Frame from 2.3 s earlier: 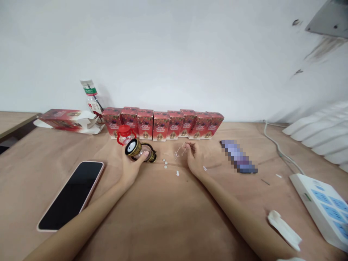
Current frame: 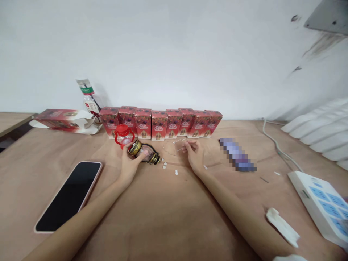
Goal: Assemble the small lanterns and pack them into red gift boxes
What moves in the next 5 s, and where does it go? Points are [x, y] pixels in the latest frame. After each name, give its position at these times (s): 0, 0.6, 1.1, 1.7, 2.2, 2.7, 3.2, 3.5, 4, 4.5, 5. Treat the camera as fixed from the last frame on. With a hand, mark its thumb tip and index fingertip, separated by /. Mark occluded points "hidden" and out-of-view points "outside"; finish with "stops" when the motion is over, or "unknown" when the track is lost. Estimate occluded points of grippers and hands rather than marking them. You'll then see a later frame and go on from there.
gold and black mini lantern: [144, 153] [139, 149] [141, 148] [145, 153] [149, 156] [149, 156] [150, 157] [150, 156] [151, 156] [150, 154] [149, 162]
left hand: [148, 151]/[136, 144] [138, 145]/[133, 144] [137, 146]/[133, 144] [142, 148]/[137, 147] [146, 150]/[142, 148] [147, 150]/[144, 149] [147, 151]/[143, 150] [147, 153]/[143, 150] [147, 154]/[145, 150] [152, 158]/[142, 153] [152, 170]/[141, 161]

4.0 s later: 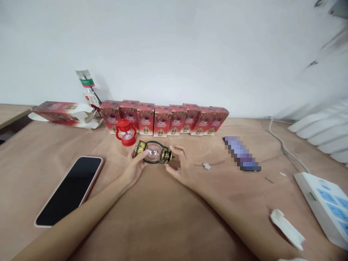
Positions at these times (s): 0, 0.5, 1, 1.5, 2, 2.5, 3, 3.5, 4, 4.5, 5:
gold and black mini lantern: [153, 153] [152, 150] [151, 159] [146, 151] stops
red gift box: [62, 112] [62, 112] [62, 112] [62, 112] [62, 112] [56, 125] [115, 177] [122, 181] [119, 180] [118, 182] [114, 183]
left hand: [149, 151]/[147, 146] [154, 154]/[143, 149] [154, 167]/[143, 157] [152, 161]/[137, 143] [76, 120]/[67, 100] [69, 129]/[60, 123] [127, 183]/[131, 171] [131, 198]/[136, 189] [133, 187]/[134, 175] [133, 192]/[135, 190] [135, 193]/[136, 188]
right hand: [167, 162]/[168, 147] [176, 157]/[170, 149] [163, 180]/[155, 168] [159, 178]/[157, 182] [166, 157]/[169, 153] [171, 159]/[169, 154] [147, 200]/[143, 187] [156, 191]/[148, 194] [152, 185]/[149, 177] [155, 185]/[148, 182] [153, 190]/[145, 189]

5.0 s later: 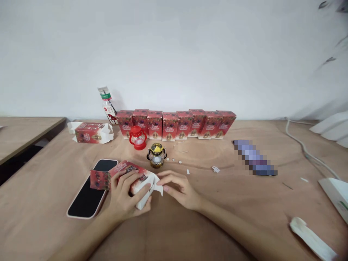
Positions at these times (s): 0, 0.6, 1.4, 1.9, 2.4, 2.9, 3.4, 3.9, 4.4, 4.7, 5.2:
gold and black mini lantern: [157, 155] [157, 155] [157, 155] [157, 155] [169, 144] [159, 169] [156, 168] [163, 163] [165, 165] [165, 163] [169, 158]
red gift box: [130, 181] [133, 181] [144, 184] [146, 183] [145, 188] [146, 200] [152, 184] [156, 181] [156, 184] [155, 185] [164, 179]
left hand: [148, 191]/[149, 186] [151, 194]/[150, 194] [140, 199]/[120, 171] [147, 197]/[148, 195] [152, 198]/[147, 191] [153, 186]/[145, 177] [153, 194]/[147, 192] [158, 189]/[153, 186] [156, 187]/[155, 183] [156, 187]/[154, 181] [156, 187]/[171, 175]
right hand: [164, 188]/[157, 188] [155, 193]/[157, 188] [152, 213]/[150, 195] [167, 188]/[165, 179] [163, 149]/[175, 126] [168, 165]/[162, 135] [149, 178]/[152, 158] [166, 157]/[161, 146] [155, 178]/[155, 160] [158, 173]/[155, 158] [168, 158]/[171, 125]

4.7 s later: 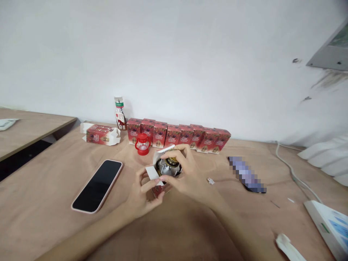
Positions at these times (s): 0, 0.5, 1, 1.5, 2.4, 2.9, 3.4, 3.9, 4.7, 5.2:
gold and black mini lantern: [170, 166] [174, 161] [172, 164] [172, 169] [175, 163] [178, 161] [170, 168] [172, 173] [171, 173] hidden
red gift box: [160, 183] [168, 179] [165, 180] [164, 181] [168, 176] [167, 173] [165, 179] [166, 180] stops
left hand: [158, 188]/[159, 180] [158, 188]/[173, 178] [160, 185]/[165, 174] [161, 187]/[164, 180] [161, 185]/[177, 173] [159, 185]/[171, 173] [158, 187]/[164, 180] [161, 188]/[166, 172] [160, 190]/[168, 174] [161, 189]/[153, 163]
right hand: [162, 174]/[163, 160] [173, 162]/[178, 135] [173, 160]/[170, 155] [170, 179]/[166, 167] [180, 158]/[174, 163] [179, 173]/[173, 170] [173, 175]/[164, 163] [170, 176]/[161, 173] [182, 163]/[174, 147] [168, 173]/[155, 166]

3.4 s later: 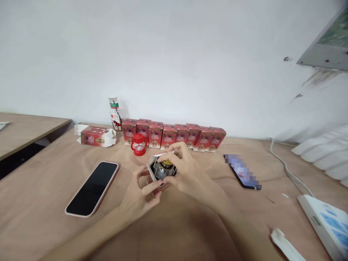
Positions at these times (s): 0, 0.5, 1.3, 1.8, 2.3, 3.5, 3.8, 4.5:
red gift box: [160, 179] [160, 181] [164, 181] [162, 181] [163, 179] [235, 133] [225, 140] [217, 139]
left hand: [154, 187]/[159, 181] [157, 188]/[161, 172] [156, 190]/[163, 174] [158, 190]/[148, 164] [160, 189]/[158, 169] [157, 197]/[160, 176] [157, 198]/[160, 177] [143, 154]/[143, 141]
right hand: [168, 175]/[158, 163] [166, 176]/[157, 174] [177, 162]/[168, 147] [163, 174]/[150, 167] [164, 173]/[151, 161] [241, 130]/[238, 126] [230, 141]/[223, 134] [188, 167]/[186, 154]

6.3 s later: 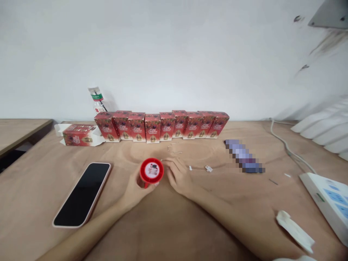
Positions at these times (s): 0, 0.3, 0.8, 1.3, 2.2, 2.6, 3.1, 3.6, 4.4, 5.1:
small silver button battery: [162, 160] [161, 162] [161, 165] [161, 168] hidden hidden hidden hidden [159, 176] [159, 176]
left hand: [157, 181]/[153, 166] [155, 182]/[151, 166] [154, 176]/[150, 165] [148, 173]/[149, 163] [148, 174]/[149, 163] [147, 174]/[149, 164] [148, 175]/[150, 165] [146, 177]/[150, 165] [150, 179]/[154, 169] [151, 178]/[154, 169]
right hand: [167, 168]/[157, 162] [167, 166]/[158, 166] [164, 165]/[164, 167] [162, 168]/[161, 172] [170, 162]/[167, 160] [168, 163]/[169, 163] [169, 168]/[168, 168] [165, 170]/[165, 175] [164, 181]/[155, 179] [165, 181]/[156, 180]

